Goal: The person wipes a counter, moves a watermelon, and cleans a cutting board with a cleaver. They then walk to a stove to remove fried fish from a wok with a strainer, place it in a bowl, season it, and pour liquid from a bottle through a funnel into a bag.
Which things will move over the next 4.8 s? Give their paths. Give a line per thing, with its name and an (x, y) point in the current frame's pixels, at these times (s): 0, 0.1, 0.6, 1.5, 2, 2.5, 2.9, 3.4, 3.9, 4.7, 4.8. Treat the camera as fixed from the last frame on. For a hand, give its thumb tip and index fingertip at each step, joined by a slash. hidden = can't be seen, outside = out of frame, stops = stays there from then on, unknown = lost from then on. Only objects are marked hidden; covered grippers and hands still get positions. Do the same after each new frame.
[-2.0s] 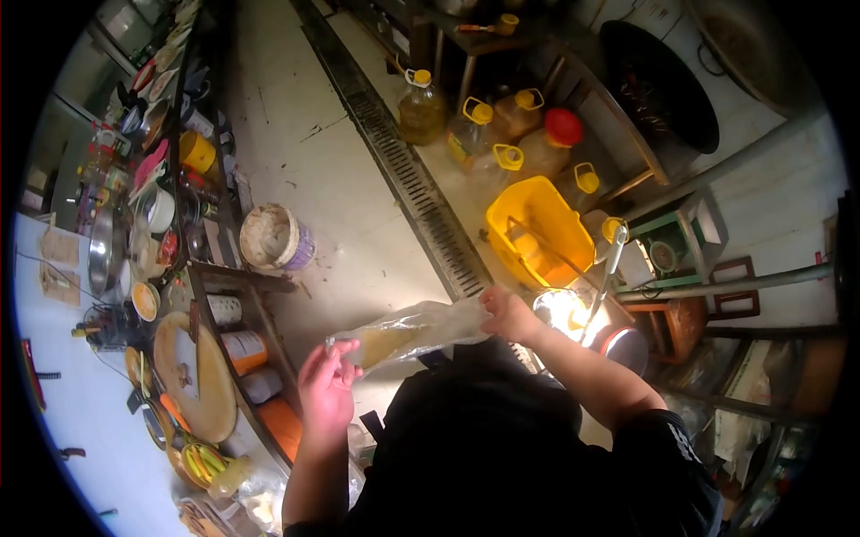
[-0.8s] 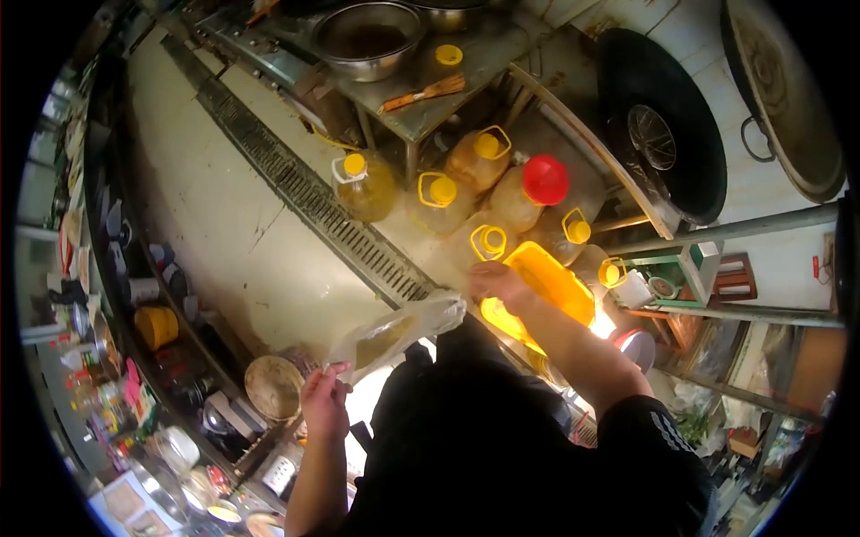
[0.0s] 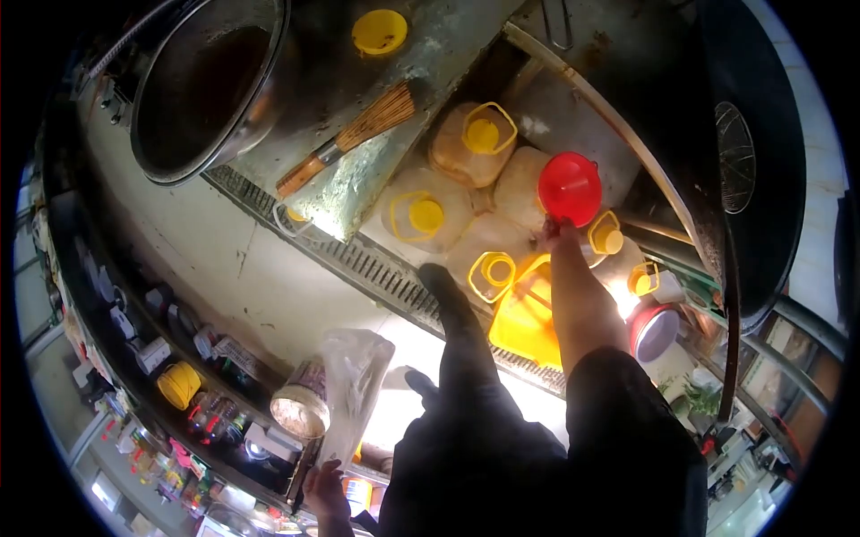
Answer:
clear plastic bag of brown powder: (352, 389) (354, 389) (345, 452) outside outside outside outside outside outside outside outside
red plastic funnel: (570, 189) (572, 189) (440, 297) outside outside outside outside stops
left hand: (334, 472)/(338, 466) (337, 472)/(341, 465) (350, 508)/(355, 501) outside outside outside outside outside outside outside outside
right hand: (561, 210)/(554, 211) (570, 217)/(565, 215) (474, 308)/(477, 297) outside outside outside outside outside outside outside outside

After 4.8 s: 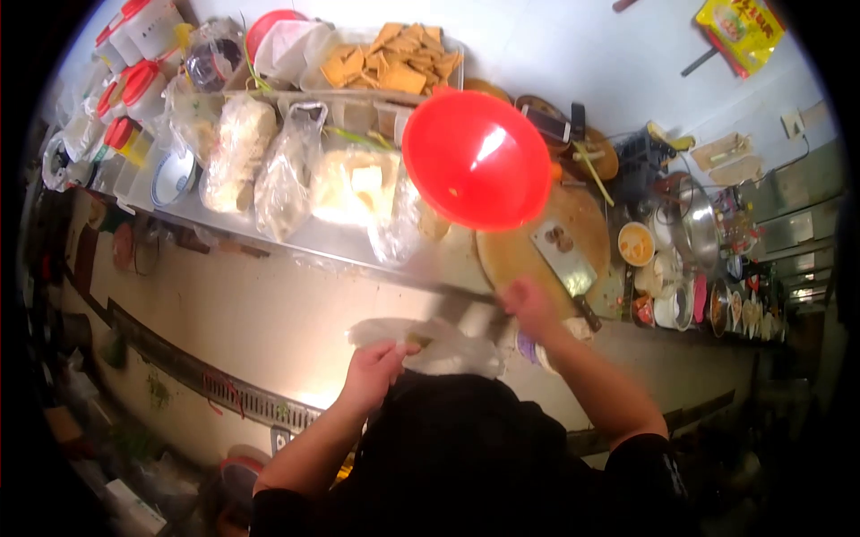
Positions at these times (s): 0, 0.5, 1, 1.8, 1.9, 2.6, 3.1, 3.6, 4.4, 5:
clear plastic bag of brown powder: (430, 346) (460, 330) (491, 336) (519, 373) (520, 388) (681, 324) (674, 214) (481, 113) (472, 108) (458, 106)
left hand: (403, 347)/(414, 351) (412, 344)/(427, 346) (428, 346)/(440, 346) (468, 348)/(443, 305) (457, 356)/(443, 322) (575, 385)/(600, 329) (649, 327)/(663, 298) unknown
right hand: (503, 292)/(512, 291) (527, 318)/(522, 322) (562, 328)/(561, 302) (593, 384)/(613, 314) (641, 441)/(664, 350) unknown

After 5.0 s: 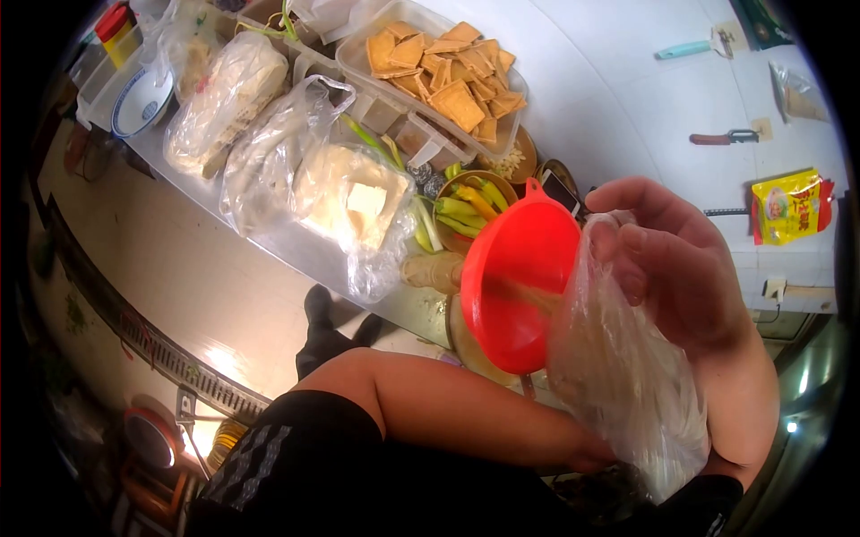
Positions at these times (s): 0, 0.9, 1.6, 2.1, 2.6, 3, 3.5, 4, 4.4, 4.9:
clear plastic bag of brown powder: (626, 372) (617, 366) (612, 369) (612, 370) (624, 372) (641, 380) (645, 402) (630, 411) (626, 408) (612, 402)
right hand: (628, 235)/(598, 207) (602, 230)/(580, 208) (595, 224)/(577, 218) (613, 230)/(597, 219) (694, 260)/(682, 249) (740, 303)/(736, 299) (760, 405)/(757, 403) (750, 421)/(748, 432) (715, 448)/(729, 423) (696, 425)/(698, 418)

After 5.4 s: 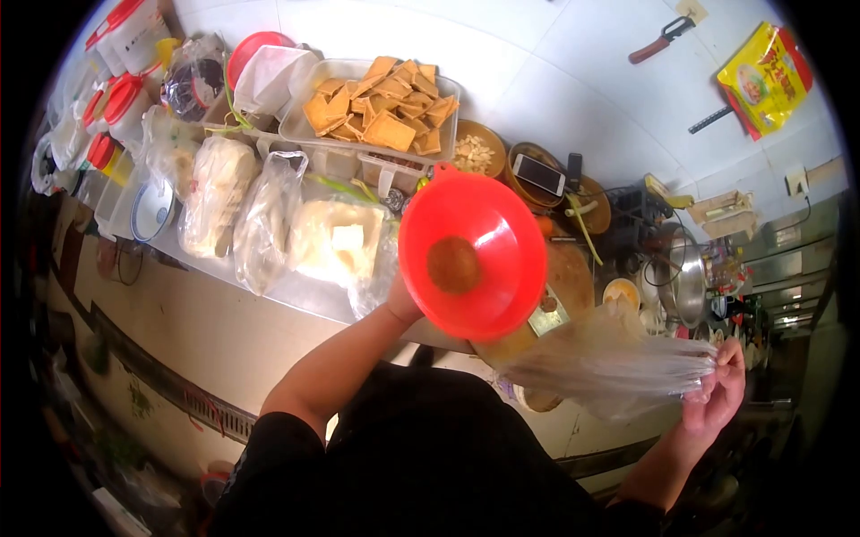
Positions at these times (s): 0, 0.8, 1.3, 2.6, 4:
clear plastic bag of brown powder: (605, 364) (608, 368) (609, 365) (626, 375) (559, 329)
red plastic funnel: (472, 254) (482, 262) (483, 270) (474, 267) (474, 267)
small seasoning bottle: hidden hidden hidden (409, 309) (340, 285)
left hand: (454, 268)/(452, 234) (452, 277)/(459, 245) (460, 283)/(461, 252) (437, 307)/(430, 283) (628, 434)/(649, 403)
right hand: (726, 364)/(722, 364) (727, 368)/(727, 368) (727, 370)/(727, 369) (742, 384)/(741, 385) (421, 173)/(410, 175)

